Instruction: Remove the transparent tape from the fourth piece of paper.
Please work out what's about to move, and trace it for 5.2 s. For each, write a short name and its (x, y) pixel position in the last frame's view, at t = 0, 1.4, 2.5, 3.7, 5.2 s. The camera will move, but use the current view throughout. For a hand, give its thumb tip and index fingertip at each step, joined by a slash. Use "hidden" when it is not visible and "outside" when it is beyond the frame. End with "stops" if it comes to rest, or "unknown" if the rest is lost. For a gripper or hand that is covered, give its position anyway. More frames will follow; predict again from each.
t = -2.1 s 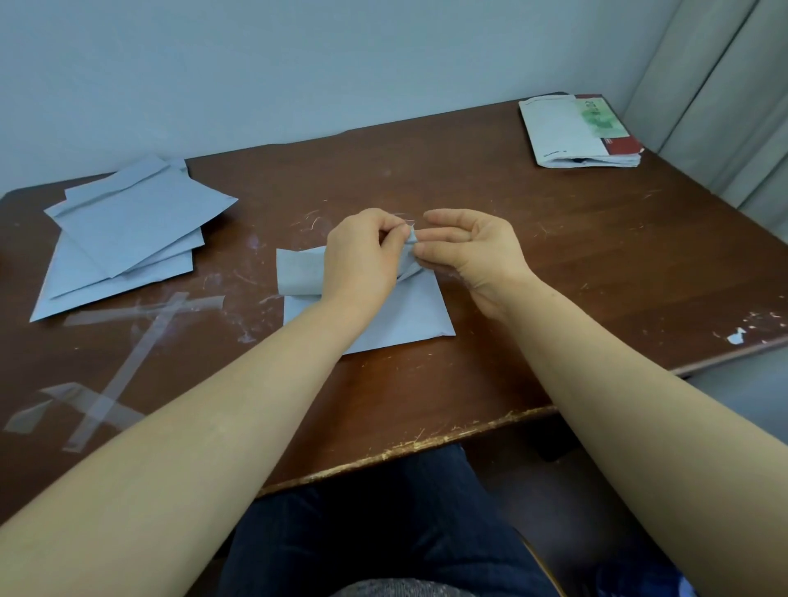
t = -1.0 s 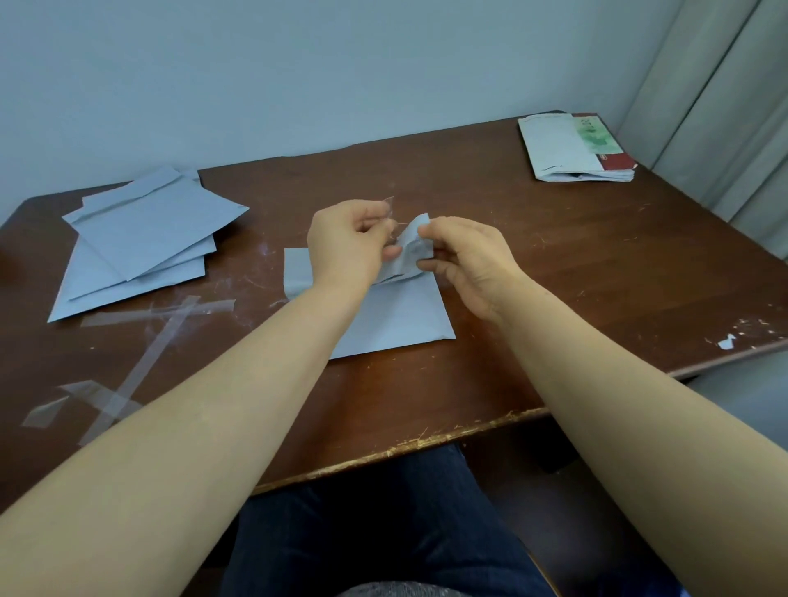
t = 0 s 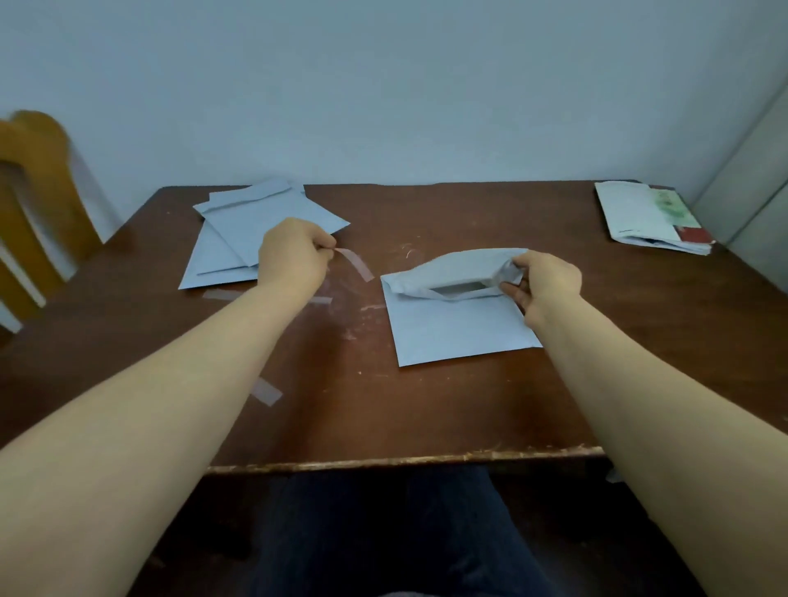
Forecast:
pale gray paper mailer envelope: (458, 310) (429, 295) (430, 282) (437, 300) (438, 304)
strip of transparent tape: (355, 261) (300, 328) stops
left hand: (325, 246)/(332, 241) (349, 285)/(367, 256) (403, 206)/(402, 197) (397, 215)/(402, 205) (418, 241)/(407, 226)
right hand: (515, 264)/(522, 258) (496, 247)/(498, 240) (474, 214)/(479, 201) (478, 223)/(477, 217) (491, 231)/(478, 228)

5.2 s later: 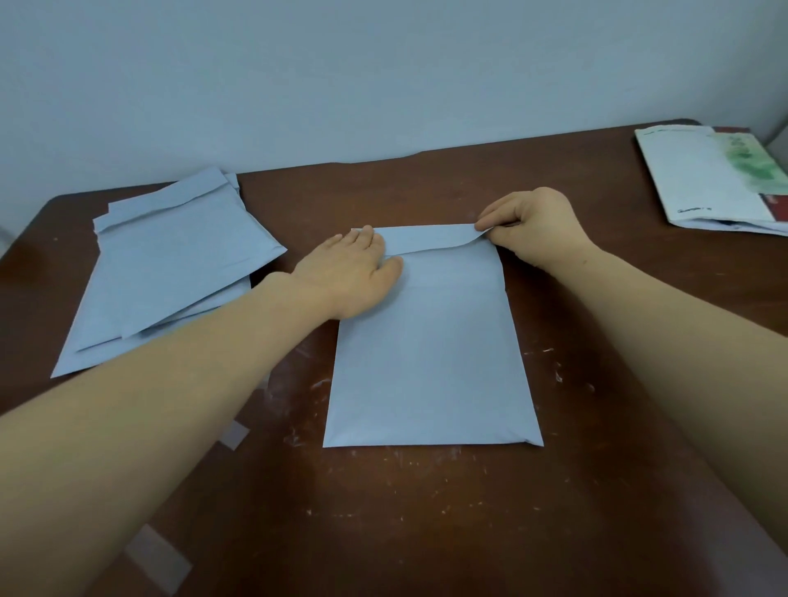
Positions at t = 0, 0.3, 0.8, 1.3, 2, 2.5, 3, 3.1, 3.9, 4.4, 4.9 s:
pale gray paper mailer envelope: (428, 338) (430, 336) (429, 338) (430, 340) (437, 338) (430, 335) (433, 333) (433, 333) (441, 332) (438, 337) (363, 242)
left hand: (393, 259)/(378, 231) (411, 261)/(390, 235) (448, 259)/(426, 230) (469, 260)/(443, 249) (495, 258)/(491, 224) (422, 269)/(413, 235) (395, 277)/(387, 242) (384, 270)/(371, 244) (405, 277)/(365, 243) (410, 337)/(369, 302) (308, 225)/(296, 232)
right hand: (497, 228)/(477, 224) (498, 229)/(478, 225) (495, 227)/(479, 225) (506, 228)/(480, 226) (525, 224)/(492, 202) (477, 258)/(475, 233) (466, 257)/(462, 239) (488, 255)/(483, 242) (490, 256)/(497, 259) (474, 335)/(496, 300) (416, 187)/(405, 146)

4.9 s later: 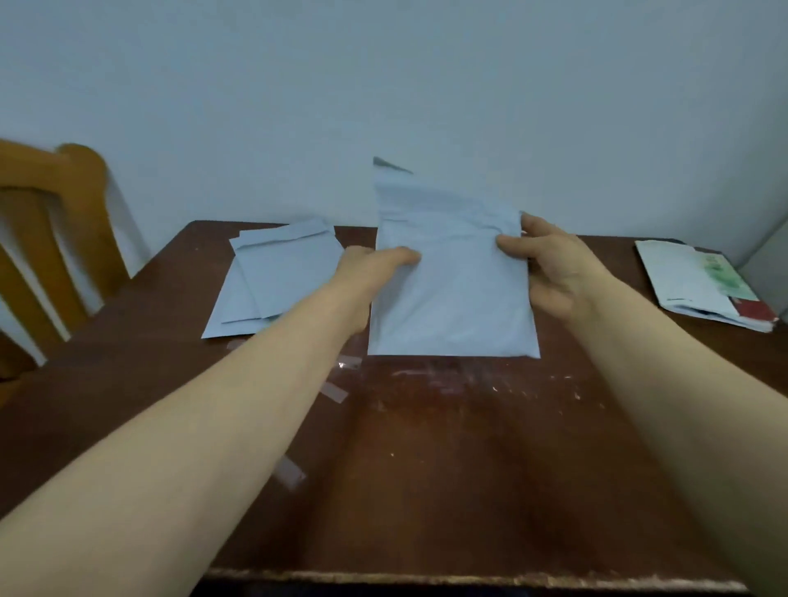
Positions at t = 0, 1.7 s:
pale gray paper mailer envelope: (452, 273) (446, 248)
stack of pale gray envelopes: (273, 277) (432, 263)
left hand: (424, 256)/(404, 262) (447, 259)/(429, 261)

